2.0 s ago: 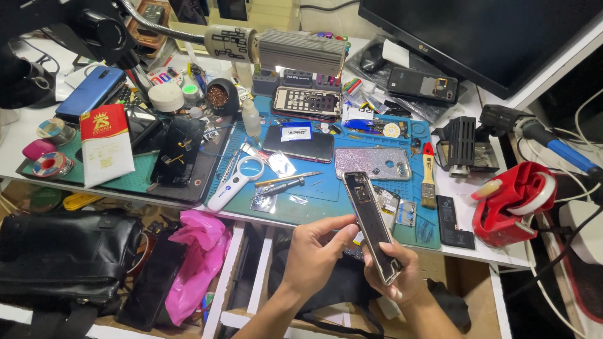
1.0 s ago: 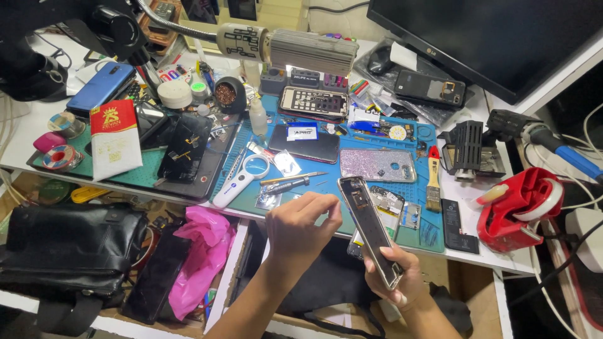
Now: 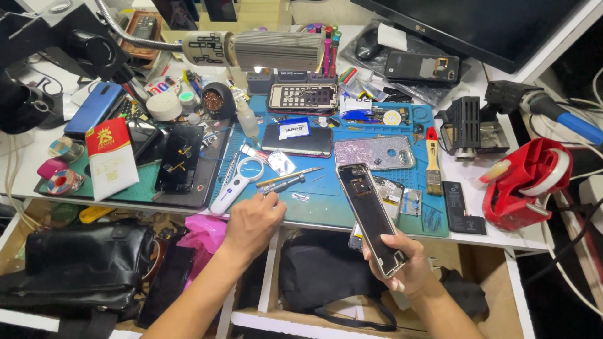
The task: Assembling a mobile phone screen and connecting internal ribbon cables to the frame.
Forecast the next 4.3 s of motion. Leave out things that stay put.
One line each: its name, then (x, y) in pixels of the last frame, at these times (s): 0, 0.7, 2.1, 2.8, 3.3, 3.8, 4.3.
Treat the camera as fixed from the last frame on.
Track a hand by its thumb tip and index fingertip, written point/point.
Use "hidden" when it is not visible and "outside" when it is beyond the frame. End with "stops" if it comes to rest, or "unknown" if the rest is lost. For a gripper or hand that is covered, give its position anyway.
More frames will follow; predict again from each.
black phone back housing with orange ribbon cable: (370, 219) (369, 222) (346, 222) stops
left hand: (270, 206)/(272, 216) (268, 242)/(260, 243) (242, 260)/(244, 267) (315, 225)/(309, 208) (329, 212)/(329, 206) (326, 211)/(325, 213) (329, 209)/(332, 196)
right hand: (383, 240)/(358, 227) (383, 242)/(355, 232) (350, 246)/(338, 235) (347, 247)/(338, 222) (350, 244)/(340, 223) stops

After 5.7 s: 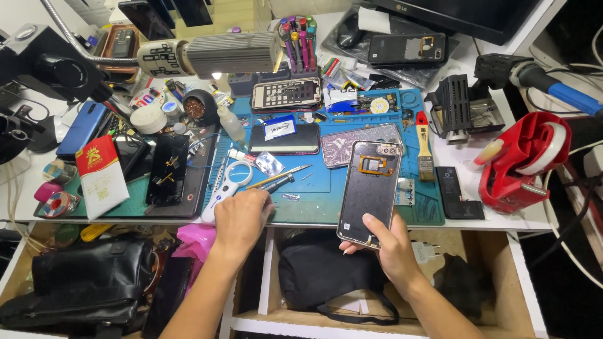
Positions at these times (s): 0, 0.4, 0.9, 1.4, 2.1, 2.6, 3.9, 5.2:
black phone back housing with orange ribbon cable: (369, 194) (368, 194) (365, 197) (358, 203) (353, 205) (357, 204) (350, 209) (344, 247)
left hand: (271, 206)/(261, 207) (279, 187)/(278, 187) (295, 176)/(300, 178) (313, 187)/(311, 189) (333, 192)/(314, 168) (326, 194)/(312, 176) (332, 190)/(331, 184) (334, 219)/(325, 212)
right hand: (363, 216)/(352, 214) (361, 216)/(348, 220) (360, 219)/(349, 216) (351, 225)/(342, 216) (350, 230)/(344, 212) (350, 230)/(345, 212) (347, 234)/(339, 220) (348, 270)/(329, 209)

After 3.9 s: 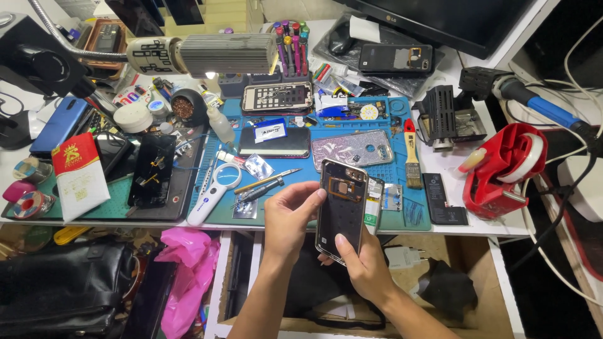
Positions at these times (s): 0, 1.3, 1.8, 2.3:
black phone back housing with orange ribbon cable: (341, 212) (335, 249) (338, 243) (339, 242)
left hand: (323, 192)/(322, 186) (325, 221)/(316, 214) (316, 219)/(318, 211) (319, 222)/(320, 215)
right hand: (337, 236)/(329, 222) (340, 271)/(320, 211) unknown

